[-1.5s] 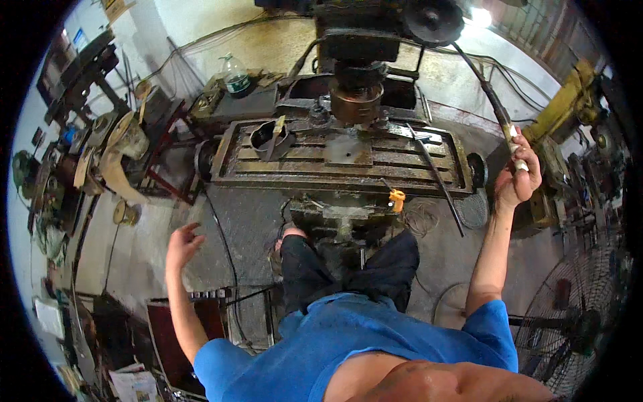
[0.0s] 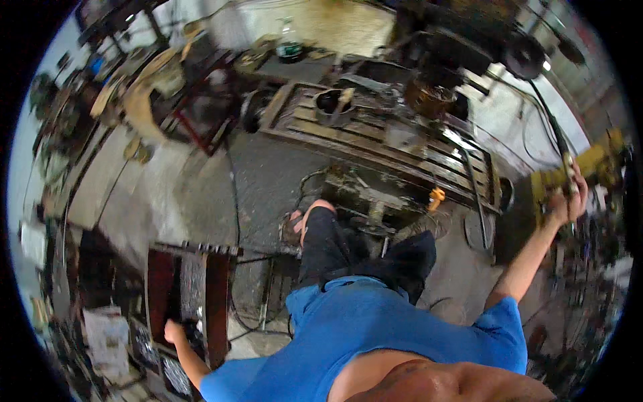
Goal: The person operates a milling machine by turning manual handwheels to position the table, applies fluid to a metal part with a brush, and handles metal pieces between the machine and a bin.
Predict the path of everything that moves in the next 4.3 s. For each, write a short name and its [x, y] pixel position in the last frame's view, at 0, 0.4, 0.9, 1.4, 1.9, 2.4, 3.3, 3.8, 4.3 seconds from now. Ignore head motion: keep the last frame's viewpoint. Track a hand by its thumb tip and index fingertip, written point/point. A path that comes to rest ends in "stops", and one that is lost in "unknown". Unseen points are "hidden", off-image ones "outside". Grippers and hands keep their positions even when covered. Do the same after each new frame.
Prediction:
long feed lever with pale grip: [556, 129] [564, 139] [583, 105] [587, 99] [587, 99] [587, 99] hidden hidden hidden
orange air blow gun: [436, 198] [436, 198] [436, 198] [432, 197] [461, 185] [425, 153] [518, 181] [493, 180] [449, 189]
small metal workpiece: hidden [160, 301] [224, 163] [283, 144] [302, 154] [326, 163] [403, 134] [389, 130] [395, 132]
left hand: [177, 326]/[174, 325] [157, 300]/[155, 300] [207, 160]/[215, 154] [286, 150]/[283, 140] [298, 150]/[302, 146] [337, 168]/[325, 156] [402, 140]/[401, 131] [391, 138]/[394, 130] [399, 138]/[396, 129]

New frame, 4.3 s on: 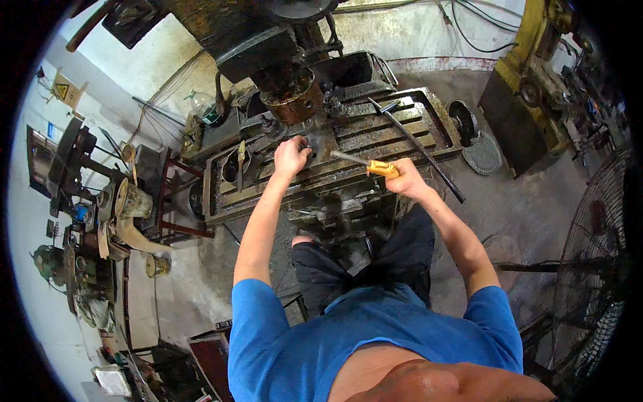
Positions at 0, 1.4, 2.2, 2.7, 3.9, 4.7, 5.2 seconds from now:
long feed lever with pale grip: hidden [451, 23] [452, 28] [450, 18] [445, 42] [444, 40] [450, 28]
orange air blow gun: [382, 169] [379, 183] stops
small oil brush: [241, 158] [241, 158] [241, 158] [244, 156] [311, 140] [310, 138] [315, 132]
small metal workpiece: [304, 147] [309, 127] hidden hidden hidden hidden hidden
left hand: [311, 149]/[305, 142] [314, 133]/[303, 135] [292, 142]/[282, 132] [243, 169]/[242, 164] [295, 154]/[297, 151] [298, 154]/[298, 149] [301, 149]/[302, 145]
right hand: [390, 183]/[384, 177] [517, 85]/[511, 75] [507, 99]/[507, 92] [510, 83]/[509, 77] [489, 116]/[489, 113] [489, 101]/[492, 106] [499, 87]/[505, 91]

